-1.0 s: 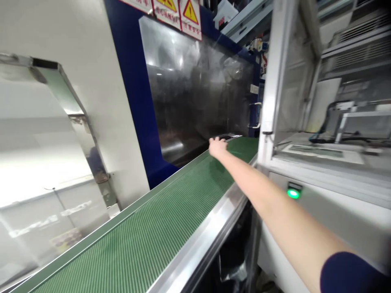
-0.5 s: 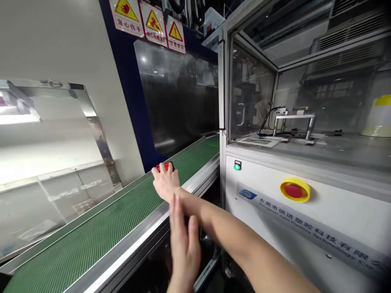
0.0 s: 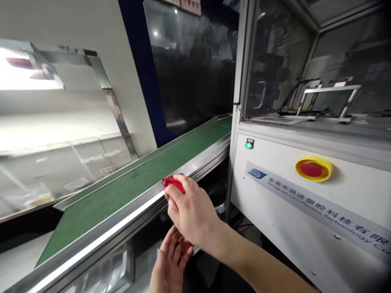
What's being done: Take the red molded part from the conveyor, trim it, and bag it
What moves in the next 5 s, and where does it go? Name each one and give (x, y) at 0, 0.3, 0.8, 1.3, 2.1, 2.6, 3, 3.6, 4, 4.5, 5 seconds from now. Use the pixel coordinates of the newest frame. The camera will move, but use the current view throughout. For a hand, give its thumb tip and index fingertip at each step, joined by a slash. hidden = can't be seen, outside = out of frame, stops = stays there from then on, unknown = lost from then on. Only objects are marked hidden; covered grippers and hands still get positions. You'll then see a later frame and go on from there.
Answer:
red and black molded plastic housing: (174, 186) outside outside outside outside outside outside outside outside outside outside
left hand: (148, 251)/(170, 235) outside unknown
right hand: (171, 202)/(165, 198) outside outside outside outside outside outside outside outside outside outside

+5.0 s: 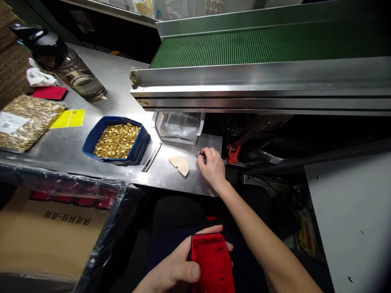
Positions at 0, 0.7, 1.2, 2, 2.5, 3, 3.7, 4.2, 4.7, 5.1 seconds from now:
red and black molded plastic housing: (212, 267) (233, 262) (239, 267) (235, 272) (234, 276) (238, 275) (235, 272) (238, 272) (238, 271) (233, 272)
small metal nail clipper: (201, 155) (245, 220) (236, 241) (230, 242) (231, 245) (233, 241) (229, 189) (227, 242) (226, 238) (224, 186)
left hand: (198, 277)/(220, 230) (233, 263)/(234, 226) (243, 268)/(240, 228) (239, 270)/(238, 230) (242, 271)/(239, 233) (242, 263)/(246, 239) (230, 261)/(231, 226) (237, 262)/(238, 228) (240, 265)/(242, 229) (230, 269)/(233, 231)
right hand: (202, 157)/(200, 156) (240, 224)/(235, 219) (234, 251)/(231, 241) (233, 251)/(229, 243) (234, 252)/(228, 244) (237, 247)/(230, 241) (228, 193)/(229, 189) (233, 249)/(228, 246) (237, 242)/(231, 239) (222, 188)/(223, 186)

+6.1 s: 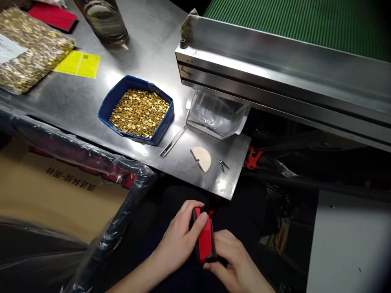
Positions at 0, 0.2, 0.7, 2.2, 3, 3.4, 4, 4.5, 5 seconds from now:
red and black molded plastic housing: (205, 236) (199, 234) (215, 242) (231, 251) (222, 226) (231, 243) (223, 236) (226, 232) (235, 229)
left hand: (204, 212)/(207, 207) (193, 206)/(203, 198) (204, 211)/(217, 208) (232, 241)/(239, 235) (211, 204)/(220, 203) (227, 224)/(237, 216) (217, 207)/(225, 206) (235, 269)/(216, 201) (225, 242)/(221, 212)
right hand: (201, 268)/(203, 265) (199, 263)/(200, 265) (221, 276)/(220, 276) (242, 236)/(233, 258) (229, 249)/(222, 246) (234, 240)/(227, 243) (226, 238)/(222, 242) (232, 227)/(221, 237) (247, 237)/(232, 234)

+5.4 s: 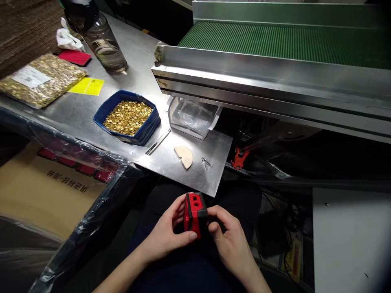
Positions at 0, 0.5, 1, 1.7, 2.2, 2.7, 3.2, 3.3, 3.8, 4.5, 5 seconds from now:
red and black molded plastic housing: (195, 215) (185, 216) (184, 214) (184, 218) (180, 221) (155, 233) (156, 233) (157, 230) (161, 229) stops
cream half-round polishing pad: (184, 157) (184, 157) (184, 157) (184, 157) (184, 157) (184, 157) (175, 167) (176, 194) (180, 226) (170, 231) (174, 229)
left hand: (198, 235)/(192, 196) (184, 240)/(184, 196) (185, 238)/(182, 196) (182, 237)/(180, 199) (156, 209)/(175, 193) (146, 206)/(166, 200) (150, 203)/(170, 203) (152, 202)/(171, 202) (160, 199)/(174, 202) stops
right hand: (207, 225)/(199, 222) (201, 210)/(193, 224) (196, 215)/(193, 223) (204, 217)/(202, 222) (192, 212)/(183, 214) (189, 177)/(187, 180) (175, 172)/(176, 172) (174, 200)/(174, 199) (182, 234)/(183, 232) (177, 240)/(180, 235) (177, 238)/(179, 235)

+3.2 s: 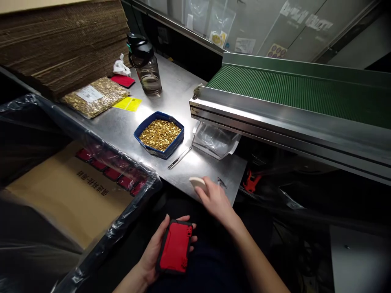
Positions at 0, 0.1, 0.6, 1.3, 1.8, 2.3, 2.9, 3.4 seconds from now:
red and black molded plastic housing: (175, 247) (176, 244) (180, 243) stops
cream half-round polishing pad: (198, 183) (199, 209) (197, 244) (187, 248) (191, 247) (188, 243) (192, 243) (190, 238)
left hand: (172, 215)/(188, 218) (174, 214)/(189, 217) (182, 212)/(191, 217) stops
right hand: (199, 188)/(199, 188) (199, 216)/(198, 215) (199, 252)/(201, 250) (194, 259)/(198, 253) (194, 256)/(197, 253) (194, 256)/(197, 254) (192, 252)/(197, 250) (190, 249)/(195, 246)

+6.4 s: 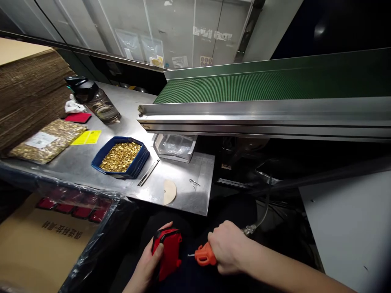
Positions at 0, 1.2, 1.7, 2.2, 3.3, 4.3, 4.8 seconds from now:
red and black molded plastic housing: (168, 253) hidden hidden (187, 220) (194, 200) stops
orange air blow gun: (206, 255) (228, 217) (226, 170) stops
small clear plastic bag: hidden hidden hidden hidden (180, 147) (191, 157) (193, 167)
right hand: (219, 264)/(219, 255) (230, 216)/(227, 206) (228, 169)/(228, 165) (217, 210)/(203, 211) (200, 197)/(204, 204) (187, 173)/(191, 167) (202, 182)/(202, 185)

